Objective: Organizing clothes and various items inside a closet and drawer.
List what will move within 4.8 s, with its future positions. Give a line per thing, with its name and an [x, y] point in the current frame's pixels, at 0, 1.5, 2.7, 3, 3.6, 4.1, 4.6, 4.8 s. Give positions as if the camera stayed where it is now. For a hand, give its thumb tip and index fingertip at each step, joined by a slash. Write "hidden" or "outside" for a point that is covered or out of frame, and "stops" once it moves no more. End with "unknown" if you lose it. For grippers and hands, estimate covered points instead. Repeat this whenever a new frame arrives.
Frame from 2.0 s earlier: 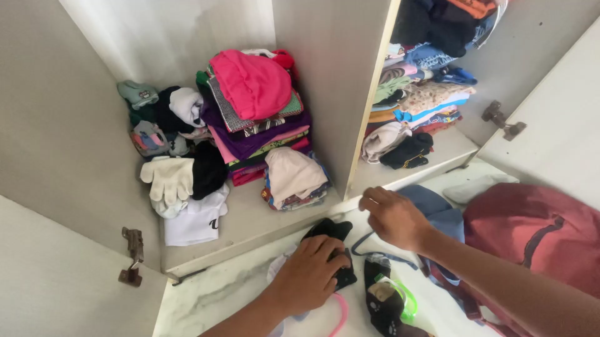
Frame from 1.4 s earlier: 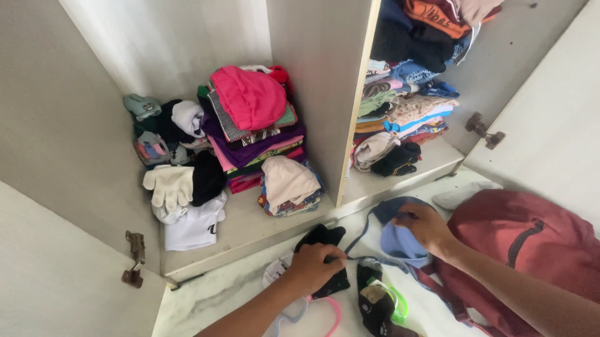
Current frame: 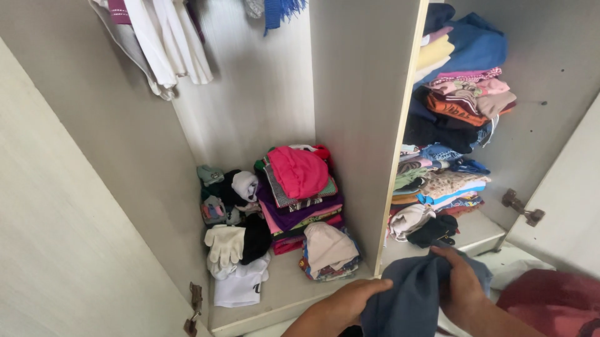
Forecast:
blue cloth cap with ties: [417, 295] [383, 277] [382, 261] [390, 275] [394, 263] [467, 318] outside outside
left hand: [385, 278]/[400, 287] [360, 211]/[375, 209] [330, 245]/[322, 234] [328, 260]/[325, 246] [334, 245]/[327, 237] [450, 248]/[464, 265] outside/[588, 174] outside
right hand: [432, 249]/[415, 259] [377, 300]/[360, 311] [435, 244]/[424, 219] [437, 253]/[439, 238] [458, 241]/[462, 236] [456, 248]/[456, 261] outside outside

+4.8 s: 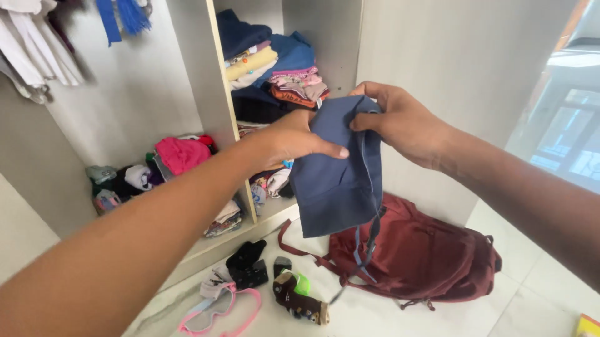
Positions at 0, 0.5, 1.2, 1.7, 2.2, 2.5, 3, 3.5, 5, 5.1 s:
blue cloth cap with ties: [337, 173] [316, 209] [229, 215] [236, 287] [256, 334] [232, 280] [251, 323] outside [177, 132] [179, 152]
left hand: [345, 154]/[338, 133] [302, 171]/[304, 143] [225, 185]/[231, 188] [238, 312]/[238, 309] [244, 328]/[243, 330] [222, 285]/[225, 286] [240, 330]/[235, 334] outside/[249, 324] [172, 131]/[170, 126] [179, 153]/[173, 145]
right hand: [353, 127]/[345, 113] [351, 155]/[360, 156] [270, 180]/[274, 184] [287, 310]/[288, 309] [292, 314]/[292, 316] [275, 277]/[273, 275] [284, 317]/[286, 313] outside [195, 135]/[191, 134] [199, 152]/[195, 154]

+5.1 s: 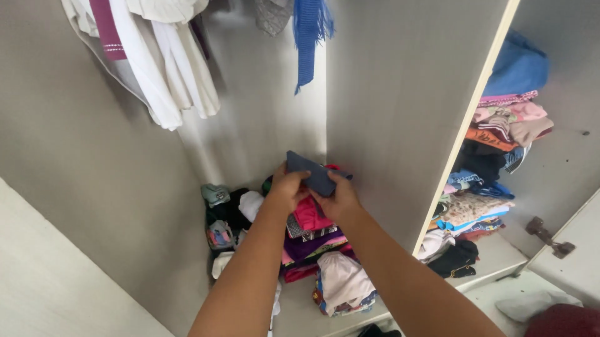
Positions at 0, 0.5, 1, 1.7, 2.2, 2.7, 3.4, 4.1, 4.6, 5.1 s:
blue cloth cap with ties: [313, 173] [308, 185] [303, 188] stops
bunch of black patterned and white socks: [375, 331] [375, 331] [375, 331] outside outside outside outside outside outside outside
left hand: [308, 171]/[300, 156] [296, 197]/[277, 176] outside/[333, 336] outside outside outside outside outside outside/[354, 335] outside
right hand: [330, 170]/[322, 170] [349, 230]/[343, 232] outside outside outside outside outside outside outside outside/[418, 332]

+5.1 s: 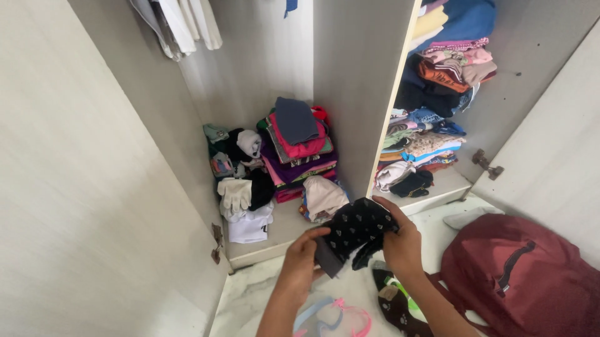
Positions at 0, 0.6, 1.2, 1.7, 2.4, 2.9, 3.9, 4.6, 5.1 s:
bunch of black patterned and white socks: [354, 232] [347, 240] [356, 256] [347, 251] [358, 233] [359, 229] hidden hidden hidden
black socks with yellow marks: [412, 183] [412, 183] [412, 183] [412, 183] [412, 183] [412, 189] [353, 263] [341, 260] [337, 266]
brown paw-print socks: [397, 307] [397, 307] [397, 307] [397, 307] [397, 307] [397, 307] [397, 307] [401, 287] [408, 251]
left hand: [312, 241]/[327, 233] [325, 242]/[314, 242] [349, 243]/[338, 235] [339, 238]/[328, 238] [351, 223]/[351, 224] [354, 222]/[347, 223] [350, 254]/[335, 254] [335, 252]/[327, 253] [333, 257]/[320, 259]
right hand: [387, 235]/[375, 202] [369, 250]/[352, 210] [372, 253]/[357, 233] [421, 211]/[415, 209] [409, 195]/[413, 177] [412, 186]/[415, 185] [360, 236]/[358, 241] [398, 294]/[408, 291] [408, 243]/[408, 242]

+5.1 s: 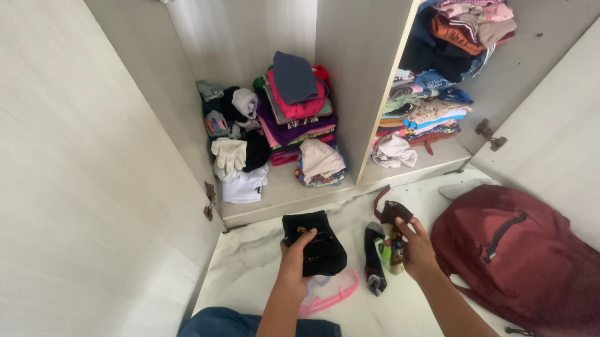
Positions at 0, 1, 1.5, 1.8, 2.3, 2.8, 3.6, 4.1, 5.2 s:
black socks with yellow marks: [315, 243] [313, 240] [318, 240] [320, 238] [309, 240] [310, 235] [292, 233] [300, 192] hidden
brown paw-print socks: [397, 229] [361, 236] [312, 209] [309, 180] [289, 217] [302, 192] [294, 210] [298, 161] [240, 50]
left hand: [313, 232]/[301, 233] [314, 225]/[312, 227] [304, 222]/[310, 221] [311, 223]/[301, 236] [290, 224]/[297, 222] [288, 215]/[284, 224] [292, 210]/[279, 209] [277, 159]/[284, 162] [262, 138]/[255, 124]
right hand: [399, 220]/[399, 219] [367, 226]/[365, 225] [326, 207]/[328, 197] [324, 176]/[328, 169] [297, 209]/[299, 202] [308, 183]/[309, 176] [301, 211]/[305, 207] [297, 160]/[295, 160] [255, 49]/[251, 60]

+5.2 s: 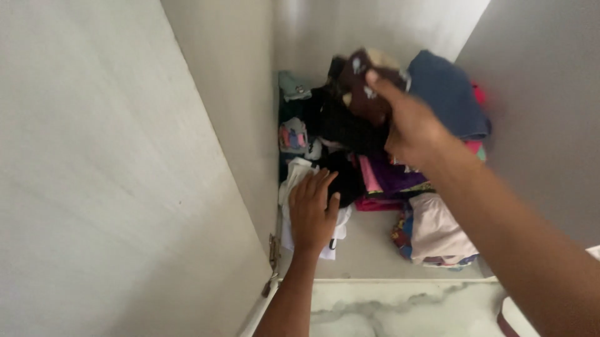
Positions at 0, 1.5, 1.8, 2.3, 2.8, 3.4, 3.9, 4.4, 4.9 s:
bunch of black patterned and white socks: [345, 124] [335, 88] [339, 102] stops
brown paw-print socks: [367, 84] [336, 84] hidden hidden hidden hidden hidden hidden hidden
left hand: [336, 194]/[331, 172] [334, 197]/[328, 172] [336, 194]/[328, 170] [344, 213]/[341, 187] outside outside outside outside outside
right hand: [372, 77]/[354, 88] [305, 113]/[310, 92] [308, 164]/[312, 123] [428, 336]/[417, 309] outside outside outside outside outside

